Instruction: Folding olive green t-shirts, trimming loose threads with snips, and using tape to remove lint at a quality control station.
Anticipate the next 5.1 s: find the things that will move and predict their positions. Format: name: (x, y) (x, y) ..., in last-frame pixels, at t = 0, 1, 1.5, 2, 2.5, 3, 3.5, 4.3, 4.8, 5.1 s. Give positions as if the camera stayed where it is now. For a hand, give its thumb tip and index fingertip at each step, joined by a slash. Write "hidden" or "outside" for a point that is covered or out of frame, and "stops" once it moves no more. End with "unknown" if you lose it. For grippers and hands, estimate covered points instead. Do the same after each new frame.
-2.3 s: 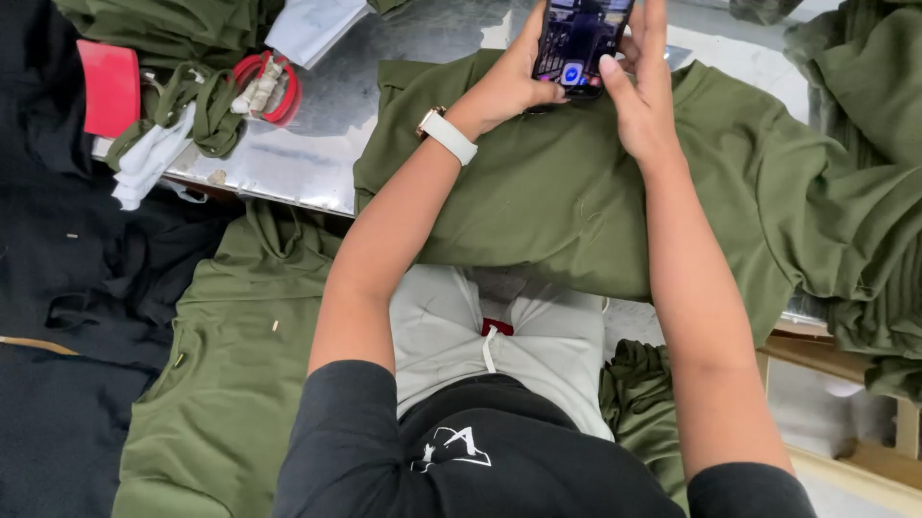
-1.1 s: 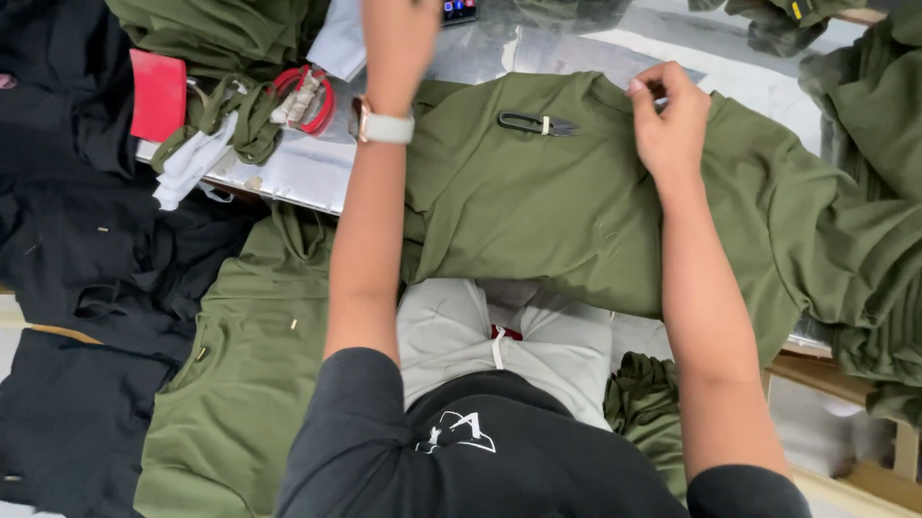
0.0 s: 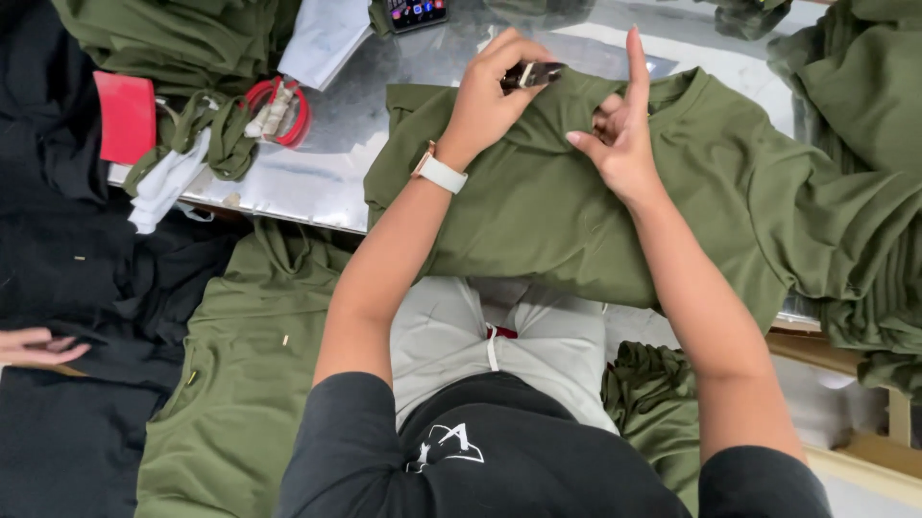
black thread snips: (530, 75) (475, 34) (518, 51) (546, 62) (507, 30) (505, 35) (504, 40) (504, 95) (532, 110) (537, 94)
olive green t-shirt: (576, 201) (569, 193) (573, 190) (588, 192) (595, 177) (595, 174) (584, 181) (586, 198) stops
left hand: (541, 79)/(552, 65) (482, 15)/(490, 47) (482, 28)/(470, 40) (538, 70)/(528, 61) (536, 35)/(533, 10) unknown
right hand: (568, 127)/(639, 35) (581, 121)/(653, 24) (714, 63)/(718, 41) (687, 82)/(698, 75) (716, 70)/(753, 41) (737, 53)/(762, 48) (699, 65)/(726, 67) (692, 168)/(684, 151) (689, 178)/(697, 142) (694, 180)/(696, 153)

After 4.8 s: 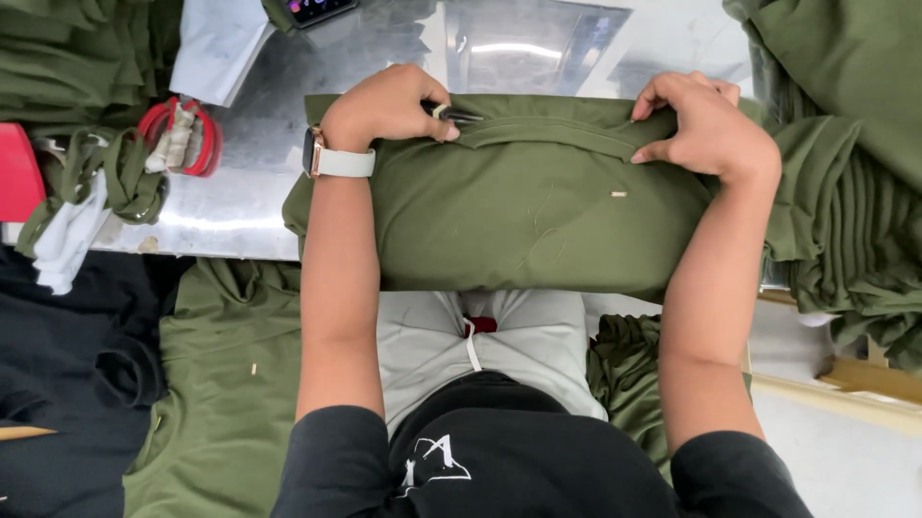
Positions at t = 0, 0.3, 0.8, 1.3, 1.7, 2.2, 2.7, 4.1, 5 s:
black thread snips: (452, 114) (453, 96) (445, 90) (304, 29) (262, 89) (187, 196) hidden hidden (208, 219)
olive green t-shirt: (526, 201) (527, 201) (532, 200) (544, 173) (516, 186) (541, 206) (495, 262) (566, 219) (563, 271)
left hand: (454, 133)/(413, 118) (459, 112)/(427, 128) (465, 104)/(432, 120) (327, 27)/(300, 9) (288, 106)/(272, 118) (245, 170)/(228, 190) (458, 351)/(475, 328) (489, 131)/(501, 109) (451, 351)/(463, 331)
right hand: (637, 163)/(640, 122) (642, 162)/(642, 133) (636, 158)/(641, 130) (632, 35)/(660, 34) (517, 86)/(533, 42) (399, 218)/(429, 109) (614, 161)/(623, 138) (518, 292)/(521, 241) (480, 382)/(539, 379)

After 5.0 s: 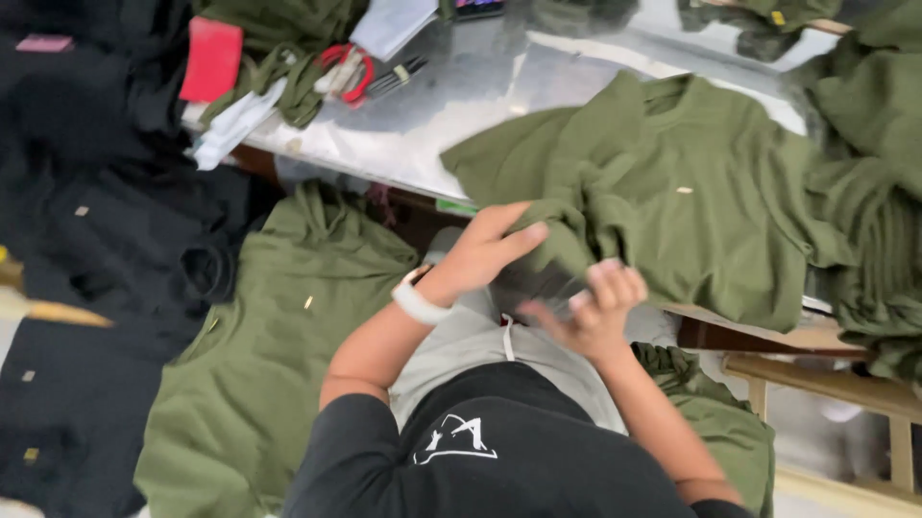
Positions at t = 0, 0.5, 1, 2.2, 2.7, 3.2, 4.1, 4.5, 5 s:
olive green t-shirt: (648, 194) (544, 375) (631, 156) (623, 165) (618, 162) (612, 169) (613, 186) (618, 185) (615, 197)
left hand: (543, 241)/(549, 236) (300, 273)/(280, 268) unknown

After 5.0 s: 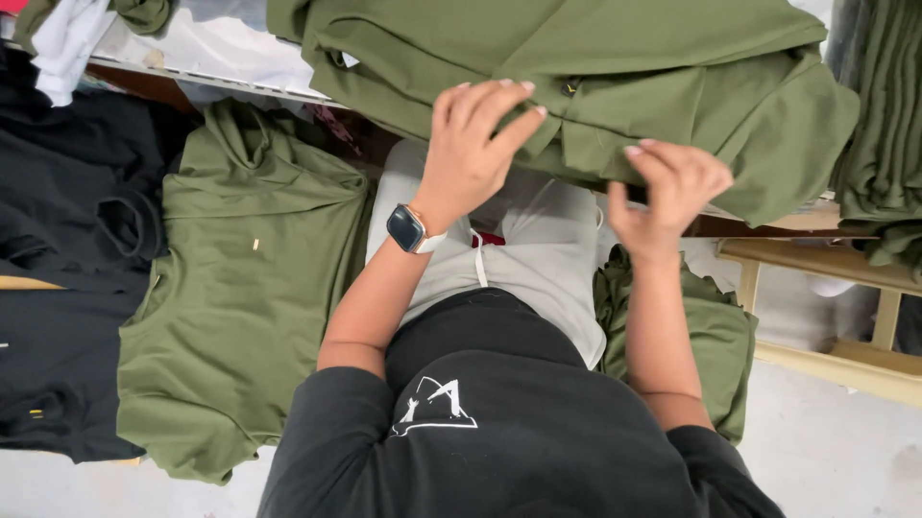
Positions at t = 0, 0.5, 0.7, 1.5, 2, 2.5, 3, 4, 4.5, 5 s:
left hand: (503, 121)/(536, 112) (502, 122)/(540, 130) (496, 125)/(534, 131) (521, 134)/(519, 148) (528, 157)/(525, 181) (517, 166)/(528, 181) (507, 184)/(522, 189) (528, 178)/(517, 206) (539, 186)/(518, 213) (528, 183)/(509, 203)
right hand: (626, 172)/(630, 152) (605, 140)/(604, 142) (651, 157)/(640, 168) (574, 145)/(575, 163) (582, 178)/(587, 195) (549, 173)/(561, 164) (551, 180)/(552, 180) (570, 191)/(566, 205) (569, 193)/(568, 206) (556, 199)/(558, 195)

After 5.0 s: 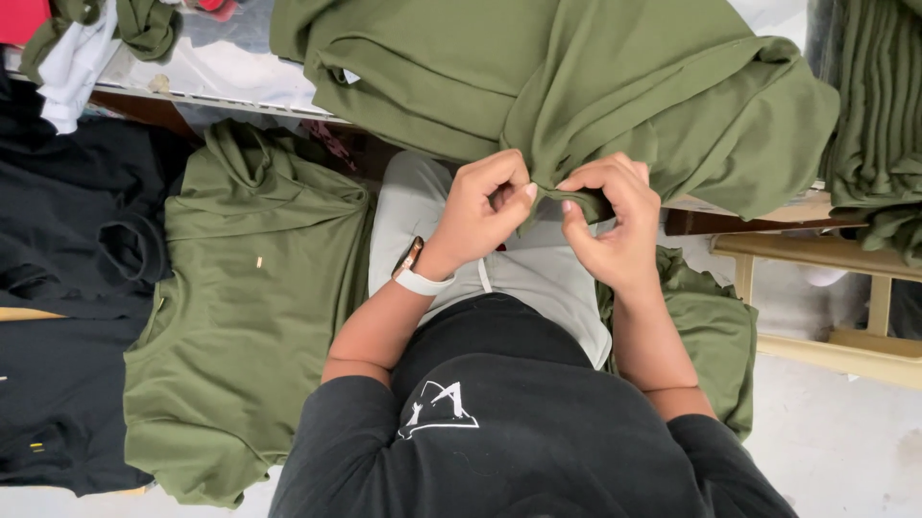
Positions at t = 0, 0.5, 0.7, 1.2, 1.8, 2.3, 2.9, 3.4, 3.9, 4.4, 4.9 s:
left hand: (534, 182)/(517, 203) (539, 185)/(528, 210) (540, 188)/(530, 216) (553, 202)/(546, 221) (556, 209)/(543, 216) (557, 205)/(550, 212) (565, 202)/(554, 210) (569, 210)/(562, 218) (568, 214)/(563, 225) (568, 212)/(560, 216) (561, 206)/(555, 210)
right hand: (562, 196)/(565, 193) (562, 199)/(560, 202) (565, 203)/(566, 211) (564, 200)/(572, 210) (569, 193)/(571, 211) (584, 187)/(584, 211) (588, 187)/(588, 198) (590, 211)/(584, 212) (586, 208)/(583, 217) (585, 205)/(585, 216) (579, 202)/(575, 209)

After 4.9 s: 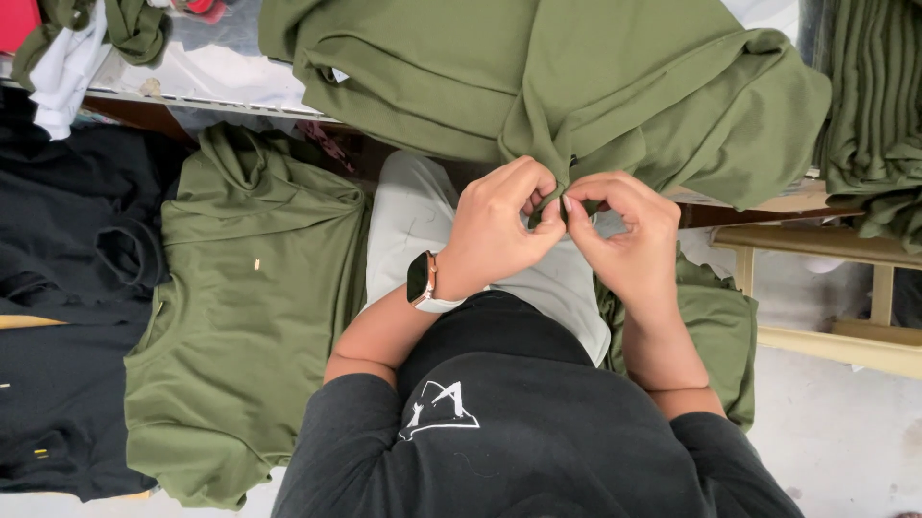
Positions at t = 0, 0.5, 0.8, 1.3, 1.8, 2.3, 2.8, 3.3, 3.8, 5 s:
olive green t-shirt: (550, 83) (547, 87) (545, 87) (545, 84) (547, 80) (552, 62) (557, 56) (555, 61) (546, 63) (541, 56)
left hand: (551, 201)/(546, 205) (548, 199)/(541, 198) (547, 194)/(542, 193) (547, 187)/(542, 190) (551, 189)/(537, 190) (552, 75)/(528, 57) (530, 73)/(545, 60) (540, 120)/(538, 99) (539, 134)/(544, 106) (528, 143)/(526, 134)
right hand: (569, 197)/(565, 204) (567, 193)/(568, 201) (568, 188)/(572, 196) (568, 180)/(570, 189) (561, 169)/(572, 169) (608, 137)/(604, 83) (647, 125)/(615, 82) (552, 117)/(555, 87) (552, 140)/(559, 85) (574, 134)/(575, 134)

